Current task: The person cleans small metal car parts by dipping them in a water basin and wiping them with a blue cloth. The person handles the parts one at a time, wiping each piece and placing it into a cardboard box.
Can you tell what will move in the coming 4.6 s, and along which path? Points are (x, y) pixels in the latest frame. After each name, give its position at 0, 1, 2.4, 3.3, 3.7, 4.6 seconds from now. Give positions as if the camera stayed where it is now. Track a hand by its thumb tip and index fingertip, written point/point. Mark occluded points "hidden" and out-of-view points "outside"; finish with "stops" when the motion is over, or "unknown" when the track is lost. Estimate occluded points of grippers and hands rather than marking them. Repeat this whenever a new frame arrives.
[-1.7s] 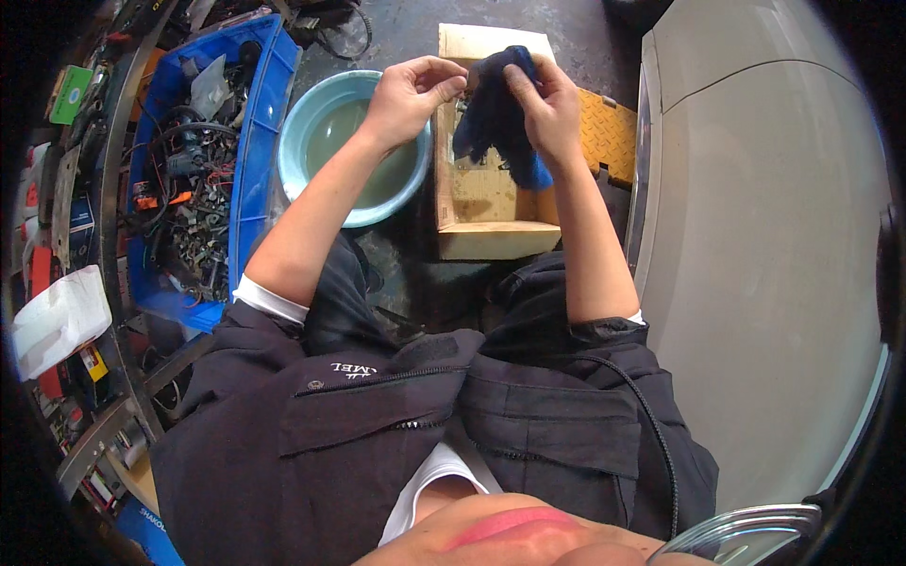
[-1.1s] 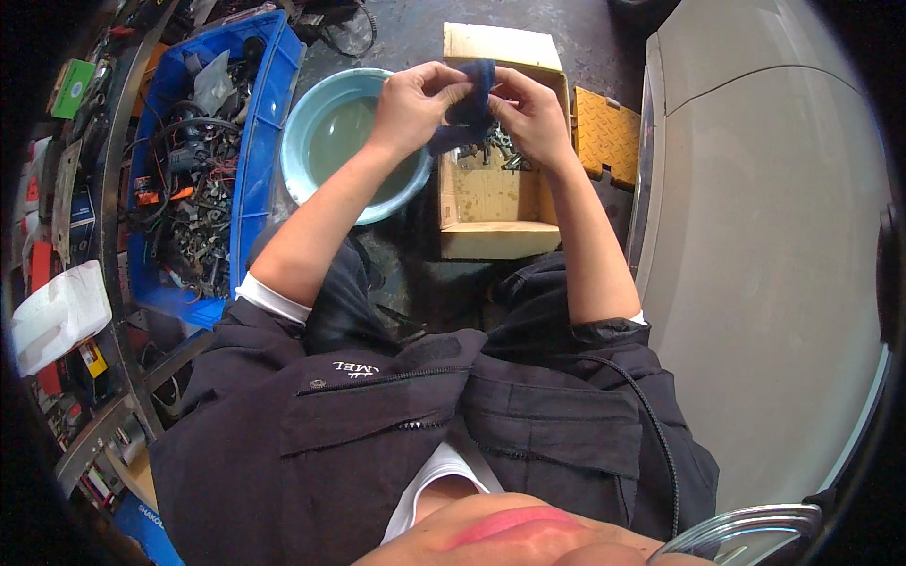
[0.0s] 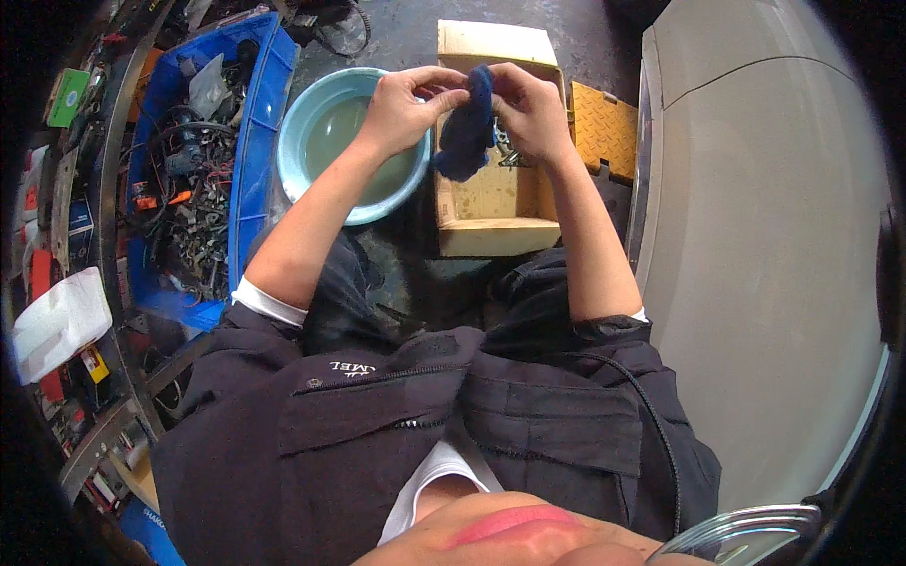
blue cloth: (469, 125) (463, 136) (454, 110) (447, 149) (463, 119) (475, 127)
small metal bolt: (456, 89) hidden (444, 77) (427, 100) (434, 95) (452, 81)
left hand: (460, 97)/(461, 80) (463, 92)/(458, 82) (446, 83)/(461, 67) (436, 105)/(446, 92) (448, 91)/(452, 86) (460, 90)/(461, 74)
right hand: (485, 96)/(479, 76) (479, 95)/(477, 83) (467, 90)/(459, 75) (459, 119)/(457, 102) (469, 98)/(465, 84) (475, 84)/(466, 88)

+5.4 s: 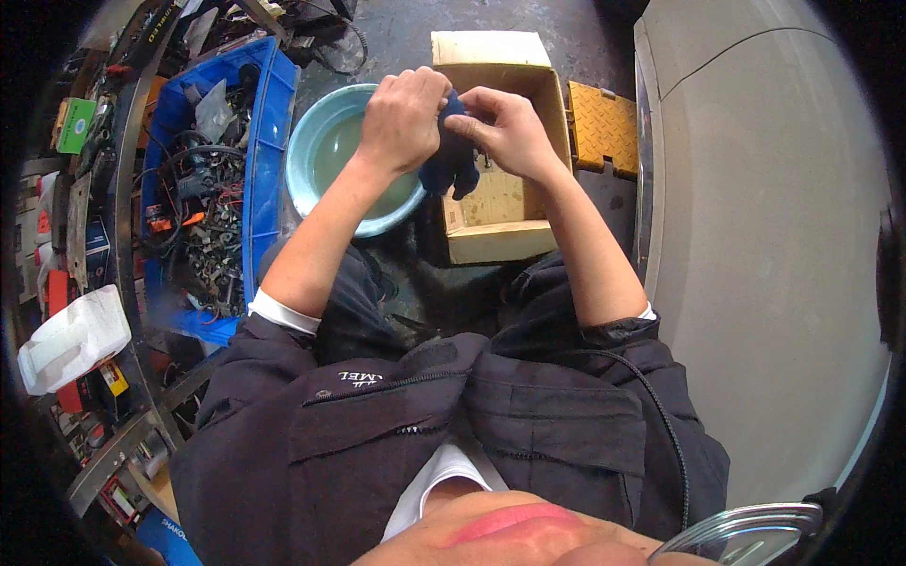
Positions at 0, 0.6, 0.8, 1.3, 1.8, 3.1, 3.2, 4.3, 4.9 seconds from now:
blue cloth: (450, 153) (447, 134) (450, 134) (471, 114) (474, 156) (466, 133) (468, 136) (478, 147) (481, 145)
small metal bolt: hidden hidden hidden (439, 95) (446, 110) (444, 109) (444, 109) (450, 107) (450, 113)
left hand: (436, 102)/(442, 94) (446, 84)/(433, 90) (450, 89)/(446, 90) (437, 84)/(437, 77) (455, 117)/(454, 96) (447, 112)/(451, 78) (448, 112)/(452, 79) (456, 118)/(452, 94) (448, 122)/(455, 101)
right hand: (450, 122)/(455, 112) (450, 115)/(455, 93) (460, 108)/(464, 87) (485, 85)/(478, 69) (467, 99)/(466, 97) (468, 104)/(459, 93) (469, 104)/(460, 94) (479, 100)/(471, 93) (482, 102)/(473, 99)

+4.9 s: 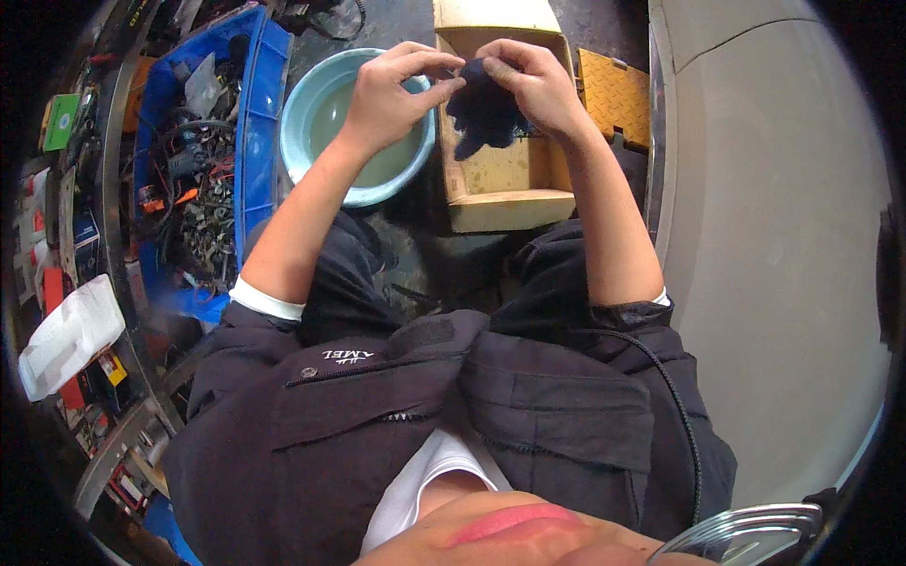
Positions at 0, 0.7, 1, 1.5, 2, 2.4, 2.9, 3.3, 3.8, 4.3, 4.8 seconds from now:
blue cloth: (484, 109) (465, 105) (467, 96) (452, 120) (453, 111) (458, 123) (447, 117) (444, 117) (433, 135) (432, 119) (435, 128)
small metal bolt: (450, 75) (437, 69) (441, 72) (435, 71) (437, 72) (442, 73) (423, 76) (400, 46) (405, 69) (210, 230) hidden
left hand: (449, 85)/(456, 62) (440, 78)/(438, 33) (435, 81)/(433, 25) (426, 75)/(421, 17) (435, 78)/(423, 21) (438, 77)/(431, 24) (424, 74)/(420, 23) (416, 48)/(417, 30) (426, 68)/(419, 56) (216, 234)/(211, 223) (241, 218)/(226, 198)
right hand: (486, 64)/(476, 61) (471, 61)/(468, 52) (455, 75)/(453, 63) (449, 81)/(446, 71) (450, 73)/(453, 65) (451, 69)/(454, 61) (442, 86)/(441, 78) (445, 66)/(446, 62) (435, 67)/(432, 67) (448, 61)/(444, 62) (439, 86)/(435, 84)

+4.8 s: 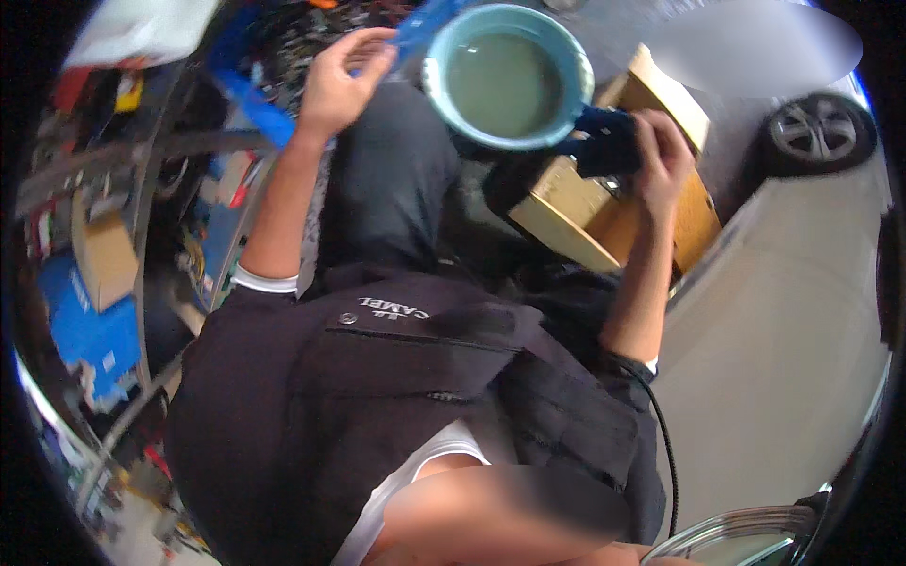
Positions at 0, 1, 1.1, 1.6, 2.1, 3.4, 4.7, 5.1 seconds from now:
blue cloth: (606, 143) (663, 176) (668, 193) (652, 224) (666, 224) (635, 161) (587, 47) (593, 62)
small dark metal bolt: hidden hidden hidden hidden hidden (642, 112) (570, 18) (579, 30)
left hand: (392, 59)/(390, 33) (661, 136)/(664, 124) (657, 138)/(664, 122) (610, 183)/(615, 176) (569, 175)/(553, 164) (646, 122)/(634, 116) (571, 18)/(570, 17) (586, 30)/(584, 35)
right hand: (636, 122)/(632, 118) (662, 177)/(681, 157) (681, 179)/(701, 164) (668, 201)/(680, 186) (674, 217)/(683, 204) (659, 132)/(660, 120) (584, 22)/(593, 15) (593, 37)/(607, 31)

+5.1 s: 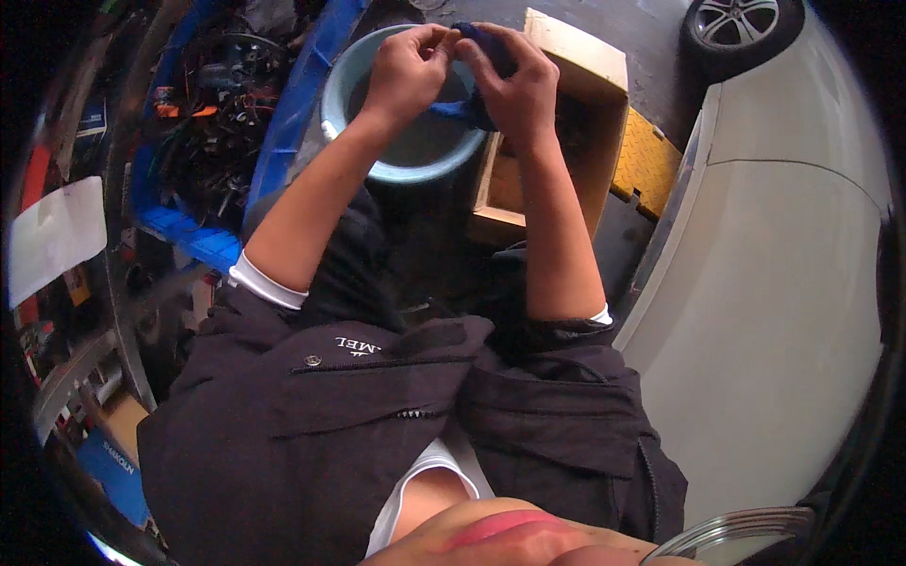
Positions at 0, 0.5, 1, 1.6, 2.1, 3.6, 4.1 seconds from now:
blue cloth: (473, 74) (521, 80) (538, 92) (552, 133) (555, 119) (539, 136) (557, 107)
small dark metal bolt: (449, 40) (489, 69) (512, 74) (532, 84) (532, 78) (533, 76) (547, 73)
left hand: (455, 37)/(457, 42) (493, 65)/(489, 82) (512, 76)/(513, 79) (530, 91)/(535, 81) (532, 86)/(532, 77) (530, 84)/(531, 69) (546, 85)/(552, 59)
right hand: (461, 46)/(475, 30) (502, 76)/(515, 68) (526, 89)/(535, 75) (542, 87)/(547, 87) (543, 83)/(548, 86) (547, 80)/(545, 84) (565, 80)/(563, 69)

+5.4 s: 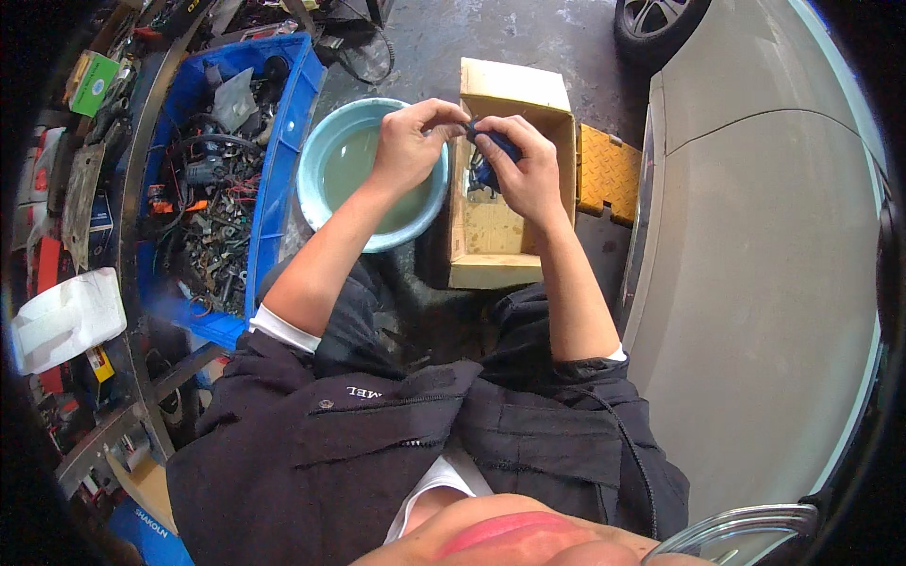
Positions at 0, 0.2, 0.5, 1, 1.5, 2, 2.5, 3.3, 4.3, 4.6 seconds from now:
blue cloth: (490, 156) (492, 165) (493, 177) (485, 177) (490, 168) (501, 167) (481, 170) (488, 170) (485, 183) (495, 164)
left hand: (455, 128)/(462, 118) (452, 141)/(462, 133) (464, 142)/(477, 115) (469, 145)/(478, 118) (460, 139)/(469, 118) (461, 141)/(472, 121) (461, 138)/(462, 124) (463, 148)/(460, 146) (458, 132)/(461, 123) (475, 148)/(473, 130)
right hand: (480, 140)/(479, 128) (475, 150)/(477, 137) (474, 152)/(480, 134) (473, 150)/(479, 134) (480, 143)/(480, 129) (485, 144)/(488, 132) (476, 142)/(480, 130) (473, 157)/(477, 142) (484, 139)/(489, 127) (483, 142)/(492, 129)

